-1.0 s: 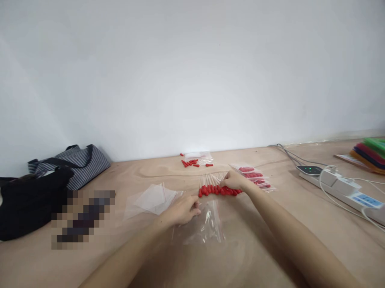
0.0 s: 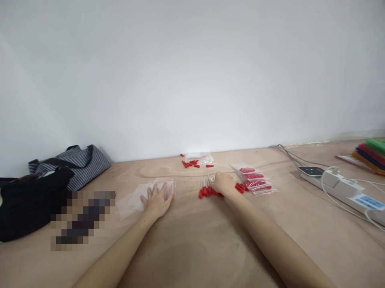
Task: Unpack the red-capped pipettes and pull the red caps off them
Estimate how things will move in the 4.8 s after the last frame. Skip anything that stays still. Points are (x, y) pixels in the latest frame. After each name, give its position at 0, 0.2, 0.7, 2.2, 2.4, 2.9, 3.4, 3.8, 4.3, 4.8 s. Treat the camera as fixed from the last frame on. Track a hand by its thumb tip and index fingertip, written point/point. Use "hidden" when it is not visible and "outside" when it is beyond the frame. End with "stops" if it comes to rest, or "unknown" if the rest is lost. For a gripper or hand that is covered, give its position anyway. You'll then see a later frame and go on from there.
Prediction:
clear zip bag: (245, 170) (245, 170) (245, 170) (187, 222) (186, 221) (186, 222) stops
left hand: (171, 193)/(166, 184) (172, 194)/(169, 185) (171, 197)/(168, 190) (195, 240)/(197, 209) (196, 232)/(195, 207) (197, 210)/(208, 210) (201, 209)/(203, 215) (200, 211)/(206, 216) (202, 211)/(208, 217) (202, 212)/(205, 218)
right hand: (214, 184)/(216, 182) (211, 183)/(214, 182) (254, 169)/(261, 171) (209, 211)/(211, 204) (212, 222)/(212, 221) (212, 225)/(208, 227) (211, 223)/(210, 225) (210, 224)/(211, 227) (210, 224)/(214, 229) (210, 221)/(210, 225)

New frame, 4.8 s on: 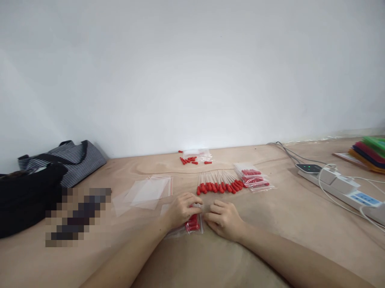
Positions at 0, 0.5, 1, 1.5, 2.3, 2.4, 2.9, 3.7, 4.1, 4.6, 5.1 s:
clear zip bag: (182, 222) (182, 222) (184, 224) (183, 228) (188, 222) (188, 221) (187, 221) (190, 220) stops
bunch of red-capped pipettes: hidden hidden hidden hidden hidden hidden hidden (202, 216) (207, 216) (221, 205) (222, 185)
left hand: (199, 208)/(202, 215) (198, 208)/(200, 214) (199, 211)/(201, 214) (198, 210)/(195, 218) (189, 239)/(195, 208) (189, 238)/(195, 209) (188, 237)/(195, 210) (186, 234)/(194, 211) (185, 228)/(194, 212) (183, 226)/(194, 214) (186, 214)/(190, 209)
right hand: (207, 217)/(208, 221) (206, 214)/(205, 217) (203, 217)/(209, 221) (205, 221)/(211, 224) (210, 220)/(198, 221) (210, 223)/(196, 221) (202, 237)/(202, 223) (210, 223)/(204, 217) (208, 227)/(203, 215) (225, 210)/(226, 202) (228, 183)/(231, 182)

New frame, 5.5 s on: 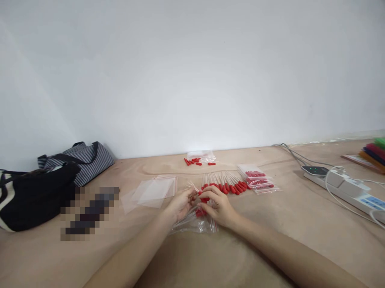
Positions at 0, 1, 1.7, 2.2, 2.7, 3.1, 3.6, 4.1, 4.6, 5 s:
bunch of red-capped pipettes: (197, 215) (197, 215) (197, 215) (197, 215) (199, 213) (201, 217) (232, 209) (213, 197) (189, 188) (190, 188)
left hand: (196, 188)/(200, 192) (198, 179)/(196, 179) (205, 184)/(201, 178) (193, 204)/(197, 194) (194, 227)/(199, 205) (195, 229)/(199, 208) (195, 228)/(201, 210) (209, 196)/(211, 196) (193, 177)/(192, 179) (195, 180)/(192, 183)
right hand: (201, 204)/(199, 200) (217, 215)/(215, 218) (216, 214)/(213, 216) (214, 213)/(209, 212) (204, 222)/(199, 211) (205, 226)/(204, 215) (238, 209)/(236, 210) (220, 201)/(217, 202) (221, 208)/(219, 209) (220, 214)/(220, 218)

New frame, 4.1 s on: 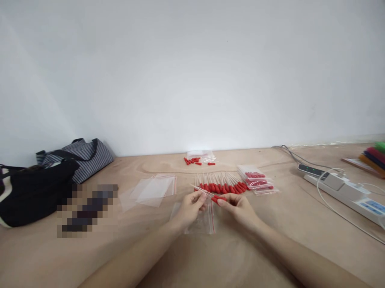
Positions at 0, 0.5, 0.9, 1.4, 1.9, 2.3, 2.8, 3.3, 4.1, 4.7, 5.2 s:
clear zip bag: (192, 220) (192, 220) (192, 220) (192, 220) (193, 219) (190, 222) (156, 189) stops
bunch of red-capped pipettes: (212, 197) (188, 187) stops
left hand: (208, 196)/(210, 196) (192, 177)/(191, 179) (194, 180)/(191, 182) (196, 187)/(191, 187) (201, 217)/(204, 207) (198, 232)/(207, 225) (155, 195)/(163, 191) (162, 206)/(168, 201) (197, 224)/(202, 225) (198, 223)/(202, 225) (197, 221)/(203, 218)
right hand: (219, 201)/(216, 202) (219, 209)/(218, 209) (218, 215)/(218, 219) (218, 215)/(218, 219) (218, 215)/(218, 220) (218, 215)/(218, 220) (219, 215)/(218, 220) (233, 192)/(230, 193) (254, 182)/(258, 176) (262, 177)/(265, 175) (269, 168)/(266, 169)

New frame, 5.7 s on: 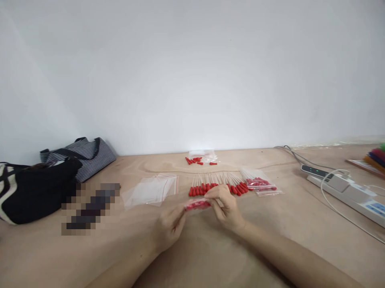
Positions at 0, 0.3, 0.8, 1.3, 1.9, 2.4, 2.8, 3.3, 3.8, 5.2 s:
clear zip bag: (197, 205) (194, 225) (195, 226) (192, 224) (192, 224) (190, 228) (194, 224) stops
left hand: (186, 218)/(192, 203) (188, 240)/(197, 233) (213, 217)/(220, 223) (206, 211)/(208, 218) (204, 213)/(207, 219) (208, 218)/(202, 224) (194, 235)/(201, 211) stops
right hand: (212, 199)/(207, 200) (217, 216)/(212, 221) (224, 217)/(228, 214) (221, 221)/(216, 222) (212, 218)/(213, 224) (210, 219)/(214, 229) (215, 225)/(213, 224) (214, 221)/(202, 217) (209, 217)/(200, 214) (232, 208)/(231, 207)

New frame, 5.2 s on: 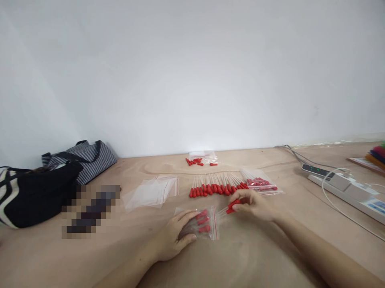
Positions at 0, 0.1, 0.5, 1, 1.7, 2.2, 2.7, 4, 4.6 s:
bunch of red-capped pipettes: (229, 209) (240, 203) (216, 195) (195, 196) (184, 190) stops
bunch of red-capped pipettes: (200, 222) (200, 222) (200, 222) (200, 222) (200, 222) (200, 222) (203, 227) (227, 215) (236, 205)
left hand: (193, 238)/(200, 214) (193, 236)/(199, 213) (206, 199)/(210, 200) (198, 188)/(197, 193) (187, 186)/(185, 185) (197, 243)/(198, 208) (198, 242)/(198, 207) (189, 238)/(200, 220) (182, 239)/(191, 219)
right hand: (233, 209)/(232, 207) (246, 198)/(244, 196) (226, 196)/(225, 193) (215, 207)/(212, 201) (220, 216)/(219, 220) (208, 234)/(202, 222) (207, 240)/(207, 225) (230, 217)/(226, 212) (238, 201)/(239, 199)

